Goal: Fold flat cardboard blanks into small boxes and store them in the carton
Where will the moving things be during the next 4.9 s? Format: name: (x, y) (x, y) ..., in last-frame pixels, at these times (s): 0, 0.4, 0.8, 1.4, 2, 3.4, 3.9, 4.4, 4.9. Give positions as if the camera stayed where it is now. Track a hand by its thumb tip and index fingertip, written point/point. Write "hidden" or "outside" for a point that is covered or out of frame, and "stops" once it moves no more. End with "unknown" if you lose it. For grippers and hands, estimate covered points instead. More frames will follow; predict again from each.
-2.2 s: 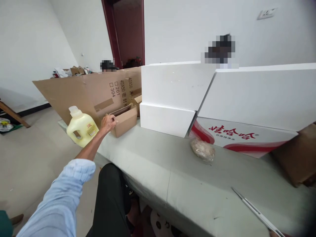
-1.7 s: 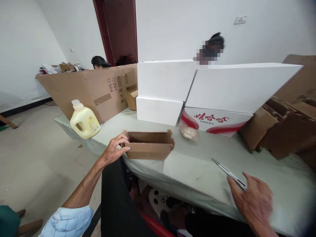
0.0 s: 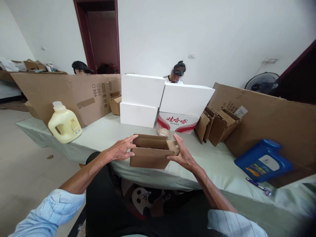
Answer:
white utility knife: (189, 160) (189, 160) (189, 160) (189, 160) (187, 157) (157, 155) (156, 153) (154, 146) (155, 143)
left hand: (132, 153)/(135, 152) (131, 152)/(136, 149) (124, 160)/(136, 146) (130, 165)/(131, 137) (130, 161)/(131, 141) (132, 168)/(135, 156) (131, 168)/(135, 156) (132, 166)/(134, 151) (132, 166)/(134, 151)
right hand: (166, 157)/(172, 136) (161, 164)/(161, 147) (168, 150)/(164, 146) (170, 147)/(163, 155) (187, 158)/(188, 160) (160, 154)/(159, 155) (158, 149)/(161, 153) (154, 141)/(166, 147) (157, 139)/(170, 143)

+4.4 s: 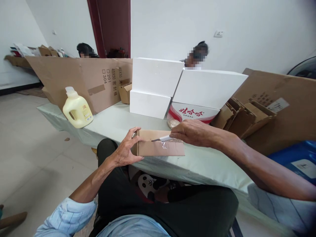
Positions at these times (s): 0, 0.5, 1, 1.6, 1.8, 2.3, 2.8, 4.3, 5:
white utility knife: (165, 138) (167, 135) (165, 134) (167, 136) (167, 137) (191, 137) (190, 150) (189, 151) (172, 146)
left hand: (142, 156)/(145, 142) (142, 156)/(145, 142) (142, 157)/(145, 142) (140, 157)/(143, 142) (140, 157)/(143, 142) (138, 157)/(140, 143) (138, 156)/(141, 144) (137, 156)/(145, 145) (138, 158)/(148, 148)
right hand: (168, 133)/(181, 140) (171, 131)/(186, 137) (171, 132)/(170, 133) (170, 134)/(175, 138) (171, 132)/(177, 138) (194, 139)/(193, 139) (187, 148)/(185, 142) (188, 148)/(188, 148) (177, 146)/(176, 150)

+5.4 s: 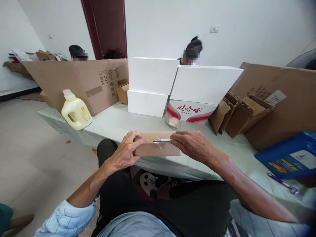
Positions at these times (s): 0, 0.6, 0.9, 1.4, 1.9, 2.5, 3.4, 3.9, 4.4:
white utility knife: (166, 140) (163, 139) (162, 140) (171, 142) (172, 143) (175, 143) (200, 140) (203, 153) (203, 153)
left hand: (136, 155)/(146, 145) (135, 156)/(146, 146) (135, 157)/(145, 145) (139, 157)/(148, 145) (139, 157)/(148, 146) (139, 156)/(148, 145) (143, 158)/(150, 137) (139, 150)/(141, 131) (142, 134)/(145, 132)
right hand: (170, 139)/(174, 142) (167, 137)/(171, 141) (166, 137)/(172, 142) (184, 139)/(182, 145) (181, 141)/(183, 146) (184, 142)/(185, 148) (202, 145)/(199, 143) (181, 142)/(180, 134) (166, 143)/(167, 146)

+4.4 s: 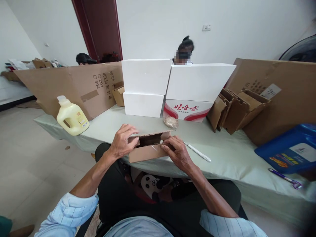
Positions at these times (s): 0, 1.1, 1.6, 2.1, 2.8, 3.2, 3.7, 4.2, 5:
small brown cardboard box: (149, 147) (148, 147) (148, 147) (147, 147) (148, 147) (148, 147) (148, 147) (148, 159) (152, 166)
left hand: (138, 136)/(141, 134) (156, 138)/(153, 143) (140, 142)/(145, 140) (149, 141)/(152, 145) (151, 141)/(150, 146) (149, 140)/(149, 144) (153, 147)/(154, 153) (140, 133)/(138, 136) (149, 154)/(145, 153)
right hand: (163, 144)/(164, 147) (160, 143)/(157, 146) (159, 141)/(157, 145) (159, 141)/(157, 146) (160, 141)/(157, 145) (160, 141)/(157, 145) (160, 141)/(157, 144) (163, 149)/(160, 154) (168, 162)/(169, 173)

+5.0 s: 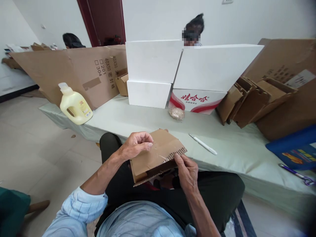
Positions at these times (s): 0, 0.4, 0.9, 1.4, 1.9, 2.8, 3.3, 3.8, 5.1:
small brown cardboard box: (157, 157) (157, 155) (156, 153) (157, 149) (155, 148) (154, 160) (157, 160) (161, 152) (170, 147)
left hand: (155, 145)/(151, 144) (156, 154)/(155, 155) (158, 159)/(156, 162) (160, 164)/(158, 162) (157, 159)/(154, 165) (151, 131)/(148, 136) (166, 107)/(166, 110) (180, 109)/(179, 112) (146, 148)/(151, 155)
right hand: (175, 153)/(175, 164) (174, 157)/(172, 167) (174, 157)/(172, 169) (173, 157)/(168, 165) (170, 157)/(167, 166) (175, 162)/(171, 170) (178, 164)/(172, 167) (174, 166)/(172, 158) (198, 139)/(189, 148)

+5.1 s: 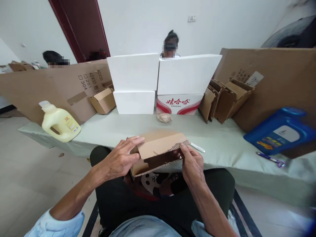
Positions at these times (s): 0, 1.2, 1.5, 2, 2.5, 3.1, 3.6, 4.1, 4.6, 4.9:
small brown cardboard box: (158, 153) (145, 145) (147, 142) (149, 138) (149, 142) (142, 160) (140, 164) (140, 167) stops
left hand: (135, 158)/(140, 164) (119, 155)/(131, 134) (124, 145)/(122, 128) (128, 129)/(117, 121) (133, 125)/(130, 113) (153, 136)/(154, 136) (150, 133)/(150, 135) (148, 135)/(148, 140) (152, 137)/(147, 143) (153, 141)/(147, 145)
right hand: (181, 141)/(176, 151) (163, 150)/(162, 137) (163, 146)/(165, 134) (169, 142)/(172, 133) (172, 149)/(168, 148) (164, 159)/(161, 158) (164, 162)/(161, 163) (165, 163)/(163, 166) (166, 165)/(162, 165) (167, 170)/(161, 171)

